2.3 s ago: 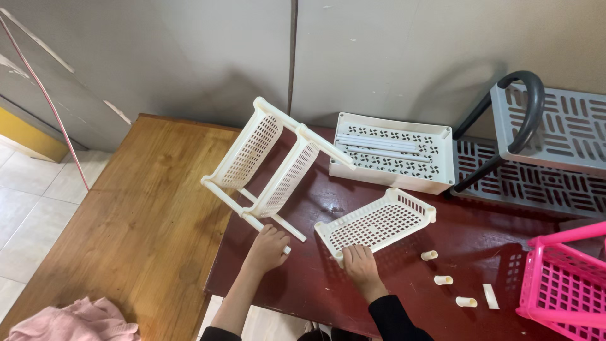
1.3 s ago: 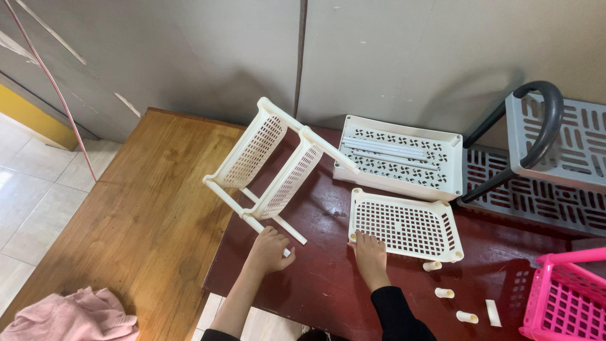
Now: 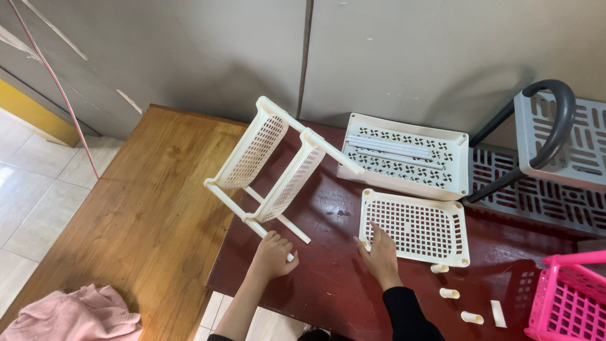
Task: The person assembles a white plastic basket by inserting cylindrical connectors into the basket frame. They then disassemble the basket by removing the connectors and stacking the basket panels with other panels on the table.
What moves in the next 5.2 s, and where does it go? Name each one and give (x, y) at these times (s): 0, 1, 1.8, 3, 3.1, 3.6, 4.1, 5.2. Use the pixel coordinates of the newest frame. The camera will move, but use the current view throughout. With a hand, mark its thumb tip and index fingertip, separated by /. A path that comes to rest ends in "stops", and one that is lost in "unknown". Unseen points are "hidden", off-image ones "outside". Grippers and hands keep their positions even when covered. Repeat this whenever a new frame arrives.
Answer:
white two-tier plastic basket rack: (273, 169) (275, 177) (278, 187) (268, 184) stops
white plastic connector rod: (343, 158) (329, 173) (341, 198) (333, 195) (333, 197) (334, 198) (333, 202) (397, 224)
white plastic connector rod: (294, 229) (274, 230) hidden (251, 242) (251, 242) (250, 240) (249, 240) (250, 245)
white plastic connector rod: (270, 240) (253, 247) (246, 253) (232, 253) (232, 253) (231, 251) (230, 250) (225, 253)
left hand: (295, 252)/(286, 254) (302, 245)/(299, 234) (307, 211)/(293, 201) (308, 206)/(294, 202) (309, 207)/(294, 202) (310, 207)/(295, 202) (309, 208)/(295, 204) (301, 205)/(292, 186)
right hand: (357, 238)/(373, 223) (328, 176)/(336, 185) (343, 190)/(343, 209) (336, 195)/(328, 215) (337, 197)/(332, 215) (339, 194)/(331, 217) (337, 202)/(330, 223) (386, 243)/(393, 221)

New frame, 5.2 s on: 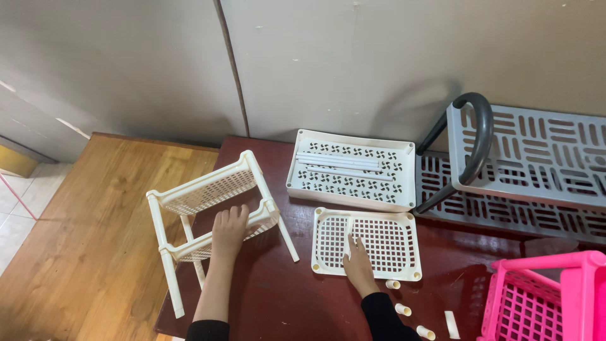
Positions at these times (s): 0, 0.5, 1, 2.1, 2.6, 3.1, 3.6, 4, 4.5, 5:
white two-tier plastic basket rack: (214, 208) (238, 195) (245, 194) (236, 196) (238, 198) (234, 200) (235, 200) (235, 205) (226, 218) (247, 223)
white plastic connector rod: (349, 239) (338, 244) (372, 254) stops
white plastic connector rod: (288, 240) (308, 232) (298, 241) (285, 253) (284, 247) (284, 250) (296, 280) (342, 263) (349, 234) (349, 234)
white plastic connector rod: (200, 274) (240, 273) (285, 264) (274, 274) (269, 279) (267, 279) (274, 281) (268, 285) (261, 300) (311, 274)
white plastic connector rod: (172, 285) (188, 277) (230, 279) hidden hidden hidden (219, 296) (213, 301) (204, 301) (291, 291)
left hand: (255, 226)/(242, 208) (246, 225)/(237, 211) (241, 232)/(223, 223) (261, 208)/(247, 210) (261, 212)/(246, 213) (258, 213)/(243, 215) (258, 211)/(245, 211) (255, 217)/(244, 215) (258, 242)/(233, 235) (184, 228)/(194, 222)
right hand: (346, 255)/(351, 233) (328, 240)/(330, 231) (281, 222)/(284, 229) (279, 226)/(276, 246) (272, 231)/(278, 241) (276, 230)/(279, 248) (291, 254)/(283, 273) (335, 257)/(351, 243) (340, 247)/(347, 239) (311, 242)/(305, 259)

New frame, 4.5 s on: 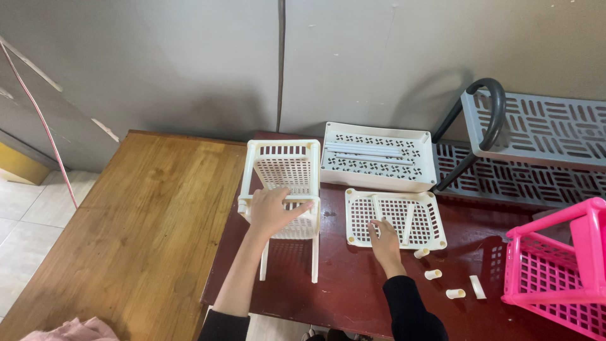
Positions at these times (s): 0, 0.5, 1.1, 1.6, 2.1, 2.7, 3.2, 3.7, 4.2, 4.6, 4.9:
white two-tier plastic basket rack: (281, 187) (289, 200) (286, 200) (284, 200) (285, 199) (286, 200) (285, 202) (279, 205) (277, 207) (275, 206) (282, 185)
white plastic connector rod: (314, 258) (350, 244) (338, 238) (338, 240) (336, 244) (338, 241) (342, 237) (365, 257) (403, 220) (415, 214) (415, 214)
white plastic connector rod: (264, 260) (329, 263) (334, 254) (334, 256) (331, 256) (335, 256) (337, 255) (340, 236) (341, 240) (340, 241) (353, 217)
left hand: (311, 206)/(286, 203) (232, 205)/(238, 203) (318, 224)/(309, 210) (315, 225)/(305, 215) (314, 226)/(306, 212) (315, 225)/(308, 213) (316, 227)/(307, 214) (313, 220)/(301, 212) (313, 222)/(299, 216) (305, 227)/(293, 220) (289, 219)/(281, 212)
right hand: (369, 225)/(374, 220) (348, 215)/(343, 231) (335, 219)/(338, 232) (341, 216)/(334, 236) (340, 222)/(337, 241) (344, 216)/(337, 238) (333, 224)/(338, 242) (352, 237)/(352, 258) (372, 220)/(385, 199) (348, 224)/(348, 228) (346, 202)/(336, 211)

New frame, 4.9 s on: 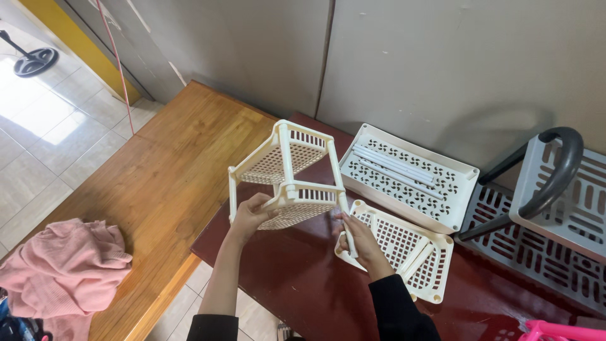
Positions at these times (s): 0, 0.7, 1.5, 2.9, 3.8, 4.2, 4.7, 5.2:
white two-tier plastic basket rack: (286, 175) (281, 182) (282, 181) (282, 181) (260, 180) (260, 178) (268, 174) (270, 167)
white plastic connector rod: (348, 233) (327, 233) (325, 229) (327, 235) (361, 247) (392, 240) (394, 240) (393, 248)
left hand: (278, 212)/(276, 201) (306, 185)/(290, 197) (296, 175)/(288, 199) (293, 184)/(287, 204) (267, 175)/(263, 198) (264, 173)/(260, 195) (268, 175)/(260, 193) (244, 170)/(232, 185)
right hand: (346, 216)/(334, 220) (327, 212)/(313, 222) (325, 213)/(316, 230) (326, 225)/(320, 247) (351, 243)/(363, 249) (384, 251)/(399, 228) (379, 249)/(388, 237) (341, 206)/(361, 181)

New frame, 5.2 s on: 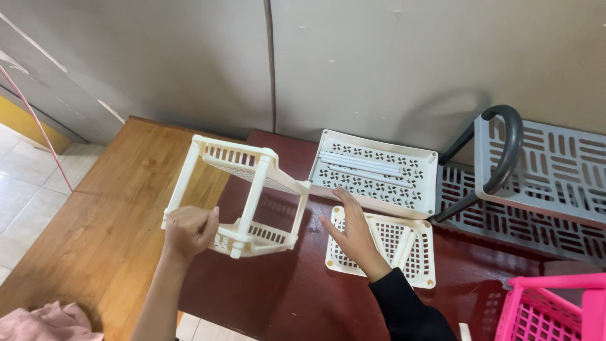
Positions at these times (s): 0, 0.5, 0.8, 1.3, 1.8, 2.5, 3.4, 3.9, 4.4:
white two-tier plastic basket rack: (241, 197) (275, 213) (303, 193) (297, 196) (293, 206) (285, 217) (283, 219) (285, 222) (293, 223)
left hand: (215, 207)/(205, 226) (224, 218)/(216, 226) (233, 210)/(234, 187) (250, 206)/(238, 187) (238, 224)/(228, 207) (232, 231)/(224, 215) (238, 225)/(238, 217) (243, 226)/(243, 221) (249, 227)/(250, 224)
right hand: (321, 219)/(335, 190) (296, 211)/(297, 193) (315, 207)/(318, 183) (300, 218)/(294, 205) (254, 225)/(256, 225) (246, 232)/(247, 229) (244, 232)/(243, 229) (238, 227)/(230, 210) (246, 233)/(237, 214)

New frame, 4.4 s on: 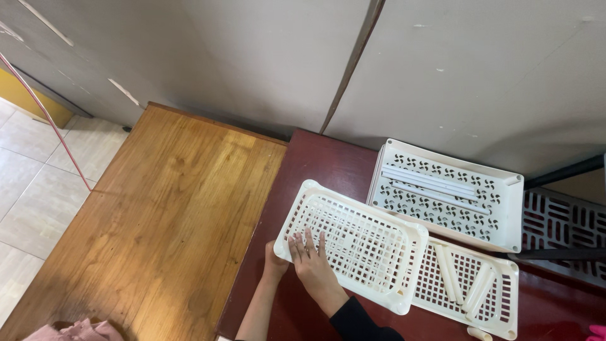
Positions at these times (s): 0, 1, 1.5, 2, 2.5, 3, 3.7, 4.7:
white two-tier plastic basket rack: (351, 245) (344, 240) (344, 242) (336, 239) (331, 237) (330, 231) (320, 226) (315, 221)
left hand: (295, 243)/(295, 239) (287, 239)/(272, 225) (355, 273)/(368, 260) (356, 269)/(371, 255) (353, 269)/(369, 248) (348, 267)/(370, 243) (331, 252)/(351, 223) (318, 244)/(342, 219)
right hand: (302, 258)/(292, 237) (357, 294)/(412, 271) (364, 296)/(411, 268) (368, 289)/(370, 277) (380, 275)/(382, 284) (376, 277)/(375, 277) (367, 251)/(370, 247) (357, 243)/(359, 238)

